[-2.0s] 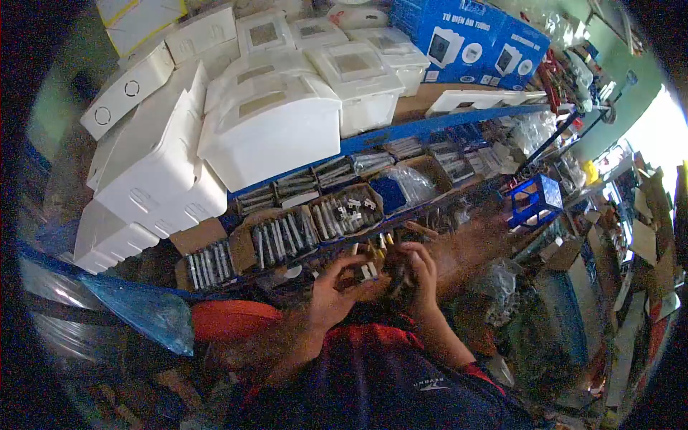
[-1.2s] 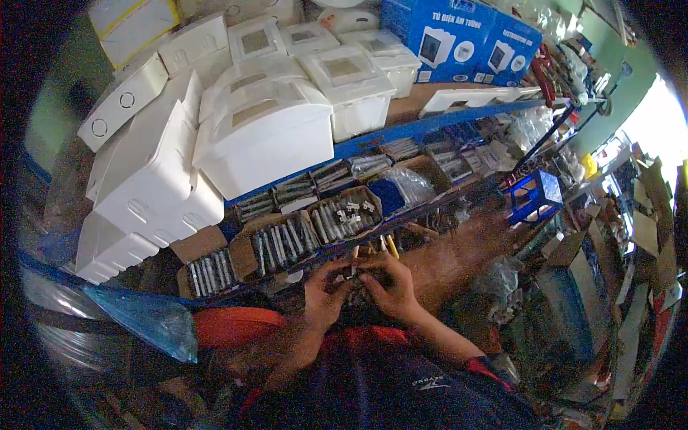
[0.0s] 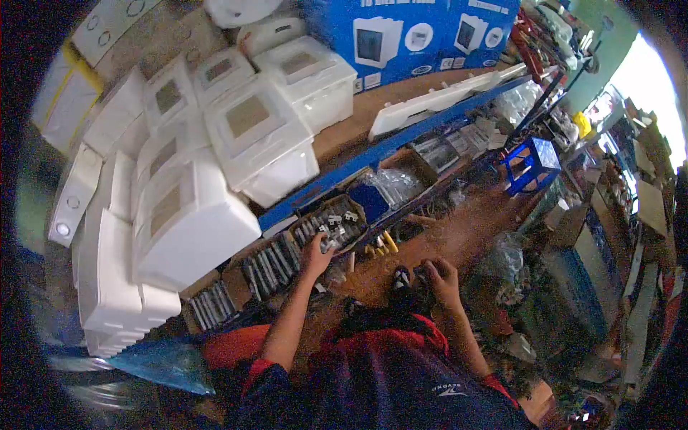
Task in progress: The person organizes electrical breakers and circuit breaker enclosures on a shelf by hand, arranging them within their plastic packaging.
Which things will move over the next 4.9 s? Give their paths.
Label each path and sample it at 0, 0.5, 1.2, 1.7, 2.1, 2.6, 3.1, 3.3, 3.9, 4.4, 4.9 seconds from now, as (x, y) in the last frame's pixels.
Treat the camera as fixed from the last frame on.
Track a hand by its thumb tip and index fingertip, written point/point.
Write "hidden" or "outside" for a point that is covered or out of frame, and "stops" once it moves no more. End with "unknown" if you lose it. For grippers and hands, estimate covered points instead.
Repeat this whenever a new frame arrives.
dark cleaning rag: (424, 284) (435, 292) (351, 299) (325, 316) (352, 308) (335, 326) (345, 324) (339, 305) (327, 315) (335, 321) (344, 304)
small white breaker: (329, 244) (350, 239) stops
small white breaker: (339, 231) (334, 225) hidden hidden (322, 308) (320, 312) (329, 321) (314, 301) (322, 311) (328, 319) (336, 313)
left hand: (334, 244)/(329, 236) (335, 245)/(334, 227) (354, 293)/(359, 285) (323, 318)/(320, 306) (323, 321)/(324, 311) (325, 323)/(323, 308) (332, 336)/(332, 322) (317, 310)/(311, 295) (335, 328)/(330, 312) (326, 324)/(321, 310) (333, 318)/(319, 297)
right hand: (426, 265)/(424, 263) (440, 273)/(438, 273) (347, 296)/(349, 281) (323, 322)/(323, 295) (344, 297)/(340, 281) (323, 332)/(330, 317) (339, 344)/(328, 318) (330, 314)/(328, 288) (322, 302)/(326, 288) (330, 314)/(333, 298) (335, 304)/(340, 284)

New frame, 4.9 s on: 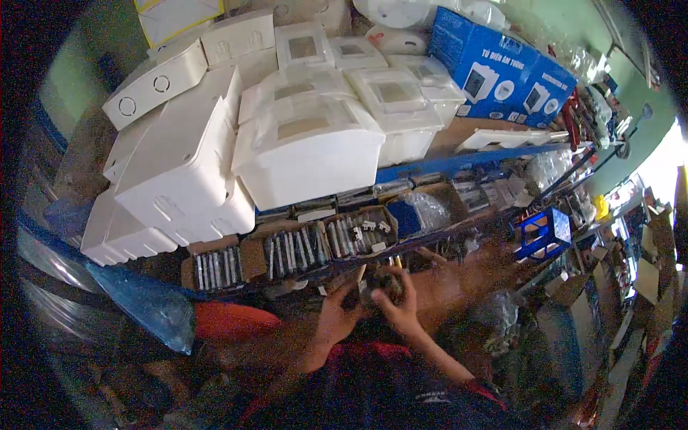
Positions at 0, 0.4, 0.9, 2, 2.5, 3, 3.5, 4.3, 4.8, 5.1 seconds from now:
dark cleaning rag: (384, 288) (381, 289) (388, 298) (459, 255) (468, 251) (474, 258) (460, 235) (481, 225) (479, 236) (468, 248)
small white breaker: (360, 303) (368, 300) (377, 296) (362, 247) stops
small white breaker: (358, 232) (358, 232) (358, 232) (358, 232) (358, 232) (354, 231) (391, 234) (476, 239) (467, 256) (450, 242)
left hand: (367, 300)/(360, 277) (367, 308)/(361, 290) (371, 301)/(371, 291) (365, 254)/(360, 246) (358, 250)/(355, 239) (361, 237)/(350, 224) (452, 251)/(448, 232) (468, 234)/(473, 227) (466, 258)/(462, 243) (453, 249)/(443, 235)
right hand: (377, 285)/(385, 269) (371, 289)/(376, 276) (386, 292)/(386, 286) (454, 252)/(457, 246) (465, 248)/(465, 245) (472, 254)/(469, 254) (459, 238)/(455, 227) (478, 223)/(471, 222) (470, 239)/(468, 227) (459, 258)/(460, 237)

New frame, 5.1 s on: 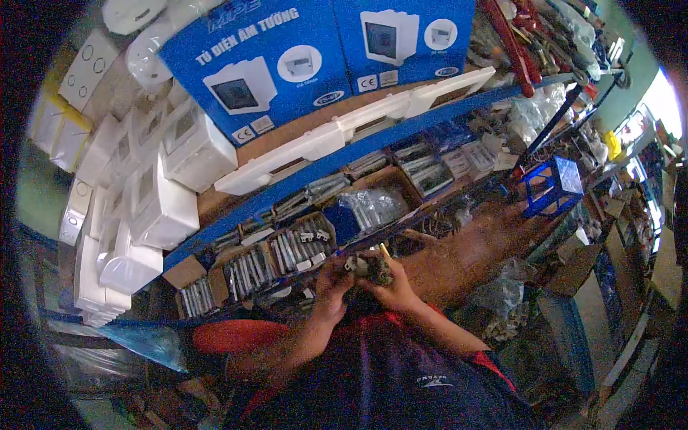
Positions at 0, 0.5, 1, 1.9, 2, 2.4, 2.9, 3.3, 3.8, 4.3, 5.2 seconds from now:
dark cleaning rag: (373, 270) (351, 295) (341, 305) (395, 283) (398, 279) (401, 274) (410, 265) (407, 268) (402, 268) (408, 269) (413, 269)
small white breaker: (350, 264) (331, 286) (329, 320) (302, 256) stops
left hand: (351, 274)/(344, 256) (334, 299)/(330, 284) (330, 328)/(329, 309) (298, 256)/(297, 250) (297, 258)/(298, 252) (300, 257)/(301, 250) (305, 255)/(302, 248) (298, 256)/(292, 251) (298, 260)/(296, 253) (301, 258)/(296, 255) (297, 241)/(294, 237)
right hand: (360, 285)/(361, 257) (340, 293)/(343, 276) (341, 306)/(339, 304) (392, 282)/(395, 276) (396, 278)/(397, 272) (401, 279)/(399, 265) (406, 267)/(406, 257) (403, 268)/(402, 262) (399, 270)/(397, 264) (404, 274)/(404, 261) (408, 270)/(408, 263)

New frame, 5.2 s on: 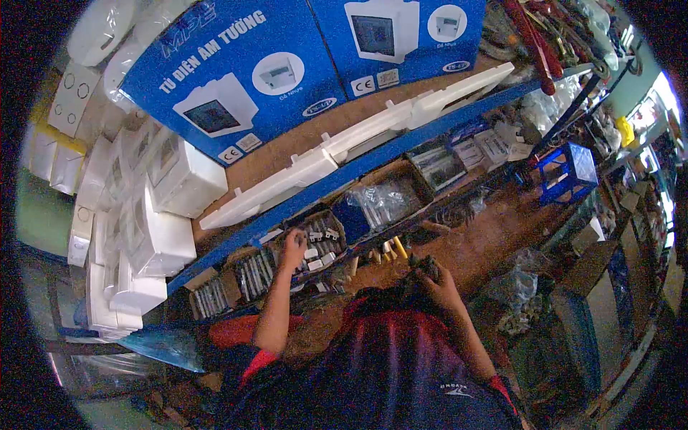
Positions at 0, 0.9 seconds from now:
dark cleaning rag: (424, 272) (390, 276)
small white breaker: (315, 235) (305, 253)
left hand: (306, 240)/(303, 236) (309, 260)/(300, 242)
right hand: (419, 274)/(418, 265) (393, 268)/(387, 265)

